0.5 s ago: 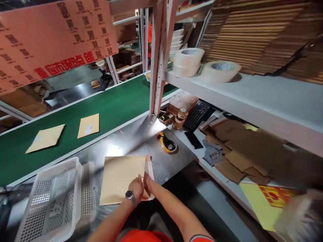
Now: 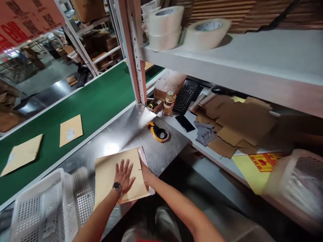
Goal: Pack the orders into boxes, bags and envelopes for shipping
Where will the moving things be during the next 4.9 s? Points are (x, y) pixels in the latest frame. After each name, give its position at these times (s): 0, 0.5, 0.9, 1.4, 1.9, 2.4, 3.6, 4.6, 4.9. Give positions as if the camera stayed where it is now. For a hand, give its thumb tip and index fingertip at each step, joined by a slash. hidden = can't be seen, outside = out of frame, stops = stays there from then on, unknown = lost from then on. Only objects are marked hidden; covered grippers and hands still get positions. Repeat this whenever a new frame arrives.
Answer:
large kraft padded envelope: (120, 178) (118, 175) (119, 176) (120, 174) (120, 174) (120, 174) (125, 179) (127, 157) (130, 156)
white adhesive release strip: (145, 166) (145, 166) (143, 160) (202, 140) hidden hidden hidden hidden hidden
left hand: (133, 178)/(133, 164) (133, 167)/(127, 157) (140, 175)/(129, 154) (138, 176)/(128, 151) unknown

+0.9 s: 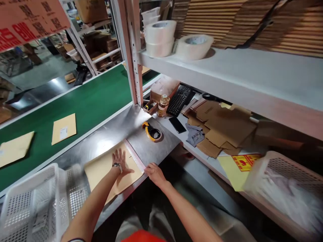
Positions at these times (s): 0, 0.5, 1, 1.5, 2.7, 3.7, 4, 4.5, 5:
large kraft padded envelope: (113, 172) (114, 170) (114, 171) (114, 171) (119, 175) (122, 155) (125, 154) (126, 158) hidden
white adhesive release strip: (136, 155) (189, 138) hidden hidden hidden hidden hidden hidden hidden
white shipping label: (38, 227) (38, 227) (38, 227) (38, 227) (38, 227) (38, 227) (38, 227) (64, 201) (84, 181)
right hand: (145, 170)/(144, 174) (212, 146)/(209, 147) unknown

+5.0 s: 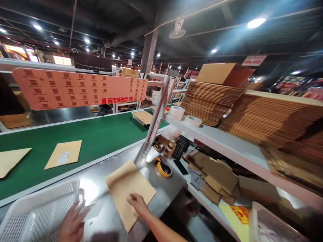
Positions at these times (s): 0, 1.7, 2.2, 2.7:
white shipping label: (92, 211) (178, 225) (180, 229) (181, 233)
label backing paper: hidden (204, 225) (276, 227) hidden
left hand: (81, 218)/(91, 209) (214, 235)/(205, 230) unknown

